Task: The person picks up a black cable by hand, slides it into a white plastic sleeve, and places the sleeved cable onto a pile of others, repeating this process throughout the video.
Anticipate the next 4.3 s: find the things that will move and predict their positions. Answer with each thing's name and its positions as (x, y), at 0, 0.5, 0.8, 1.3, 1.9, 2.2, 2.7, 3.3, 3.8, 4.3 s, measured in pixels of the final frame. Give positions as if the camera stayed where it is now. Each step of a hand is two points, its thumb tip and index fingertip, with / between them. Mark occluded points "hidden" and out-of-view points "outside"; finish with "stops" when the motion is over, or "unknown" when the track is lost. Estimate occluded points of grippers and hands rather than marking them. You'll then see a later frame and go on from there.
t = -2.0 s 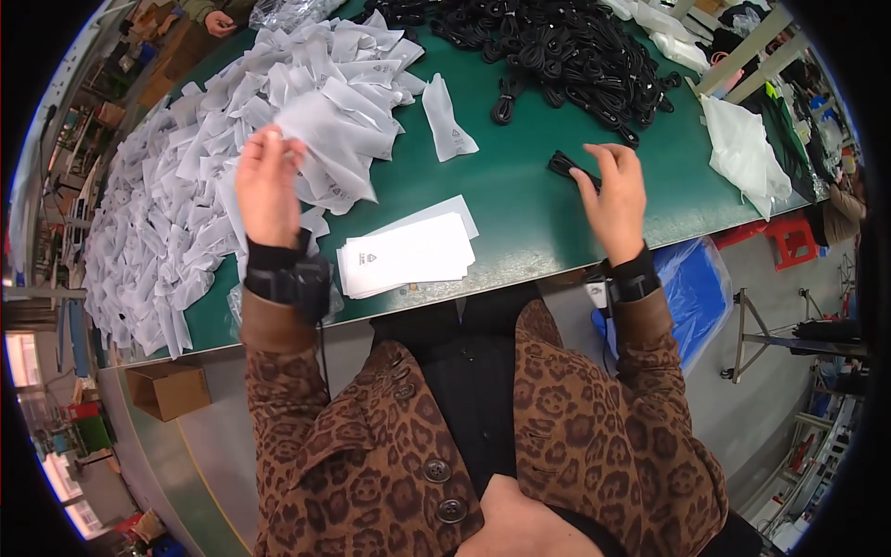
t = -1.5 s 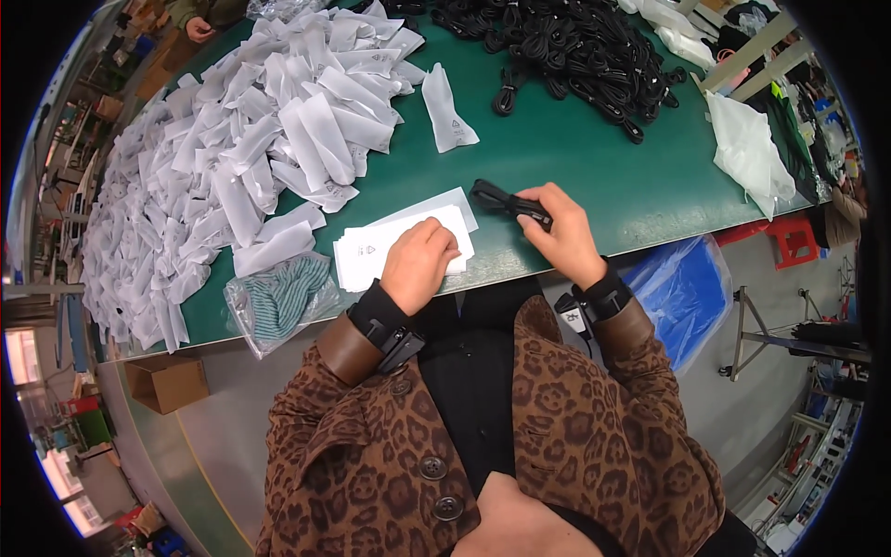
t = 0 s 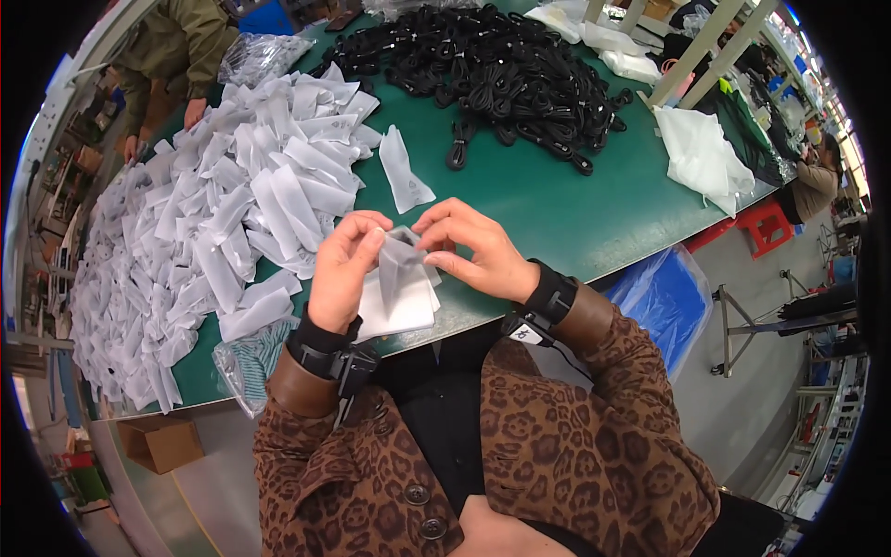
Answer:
white plastic sleeve: (397, 267) (317, 205) stops
coiled black cable: hidden hidden (545, 164) (488, 217) (464, 304) (445, 303) (428, 278) hidden hidden hidden
white plastic sleeve: hidden (384, 304) (370, 307) (372, 309) (377, 299) (378, 304) (386, 293) (303, 218) stops
coiled black cable: hidden hidden (510, 168) (507, 194) (507, 194) (507, 194) (507, 194) (518, 192) (466, 263) (458, 286)
coiled black cable: hidden hidden (513, 149) (512, 178) stops
left hand: (379, 234)/(384, 236) (356, 252)/(348, 234) (422, 308)/(417, 298) (410, 300)/(405, 297) (417, 301)/(416, 299) (415, 296)/(409, 293) (405, 284)/(400, 281) (376, 271)/(367, 255) (418, 302)/(410, 299) (409, 299)/(407, 295)
right hand: (431, 260)/(421, 239) (537, 139)/(542, 116) (515, 176)/(524, 158) (511, 238)/(523, 235) (485, 284)/(493, 288) (476, 305)/(476, 306) (456, 294)/(455, 289) (526, 209)/(529, 193) (494, 272)/(488, 262) (490, 294)/(483, 281)

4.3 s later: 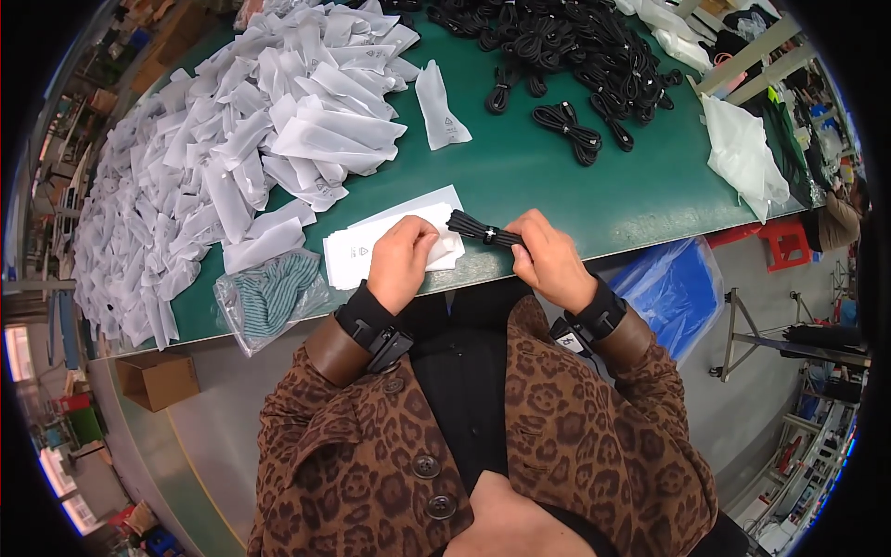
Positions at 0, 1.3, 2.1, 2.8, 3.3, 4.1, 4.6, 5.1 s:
white plastic sleeve: (393, 245) (329, 120) (374, 148) stops
coiled black cable: (565, 130) (567, 125) (491, 214) (484, 240) (471, 252) (381, 143) hidden hidden
white plastic sleeve: hidden (396, 245) (389, 247) (391, 247) (394, 238) (376, 157) (285, 128) hidden
coiled black cable: (576, 138) (576, 138) (576, 138) (576, 138) (576, 138) (576, 138) (548, 176) (521, 170)
left hand: (431, 241)/(430, 237) (306, 127)/(299, 110) (443, 246)/(436, 243) (434, 240)/(429, 237) (437, 242)/(435, 238) (335, 136)/(351, 134) (239, 104)/(241, 90) (302, 287)/(289, 265)
right hand: (519, 247)/(513, 232) (581, 136)/(581, 115) (518, 217)/(509, 212) (507, 237)/(501, 226) (491, 255)/(487, 242) (531, 165)/(532, 145) (561, 183)/(562, 169) (533, 188)/(532, 163)

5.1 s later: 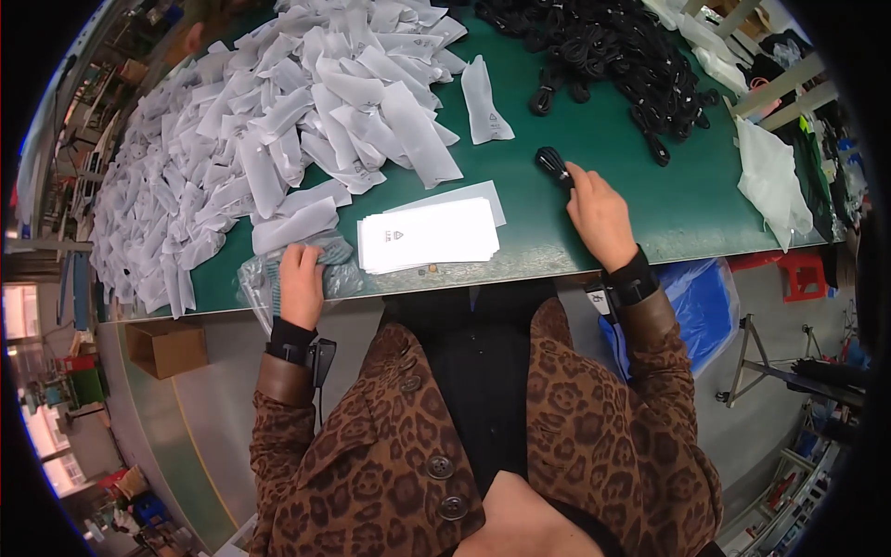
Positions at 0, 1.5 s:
coiled black cable: (561, 174) (512, 230)
left hand: (330, 267)/(320, 244) (464, 227)/(459, 222)
right hand: (571, 193)/(571, 169) (529, 246)/(522, 220)

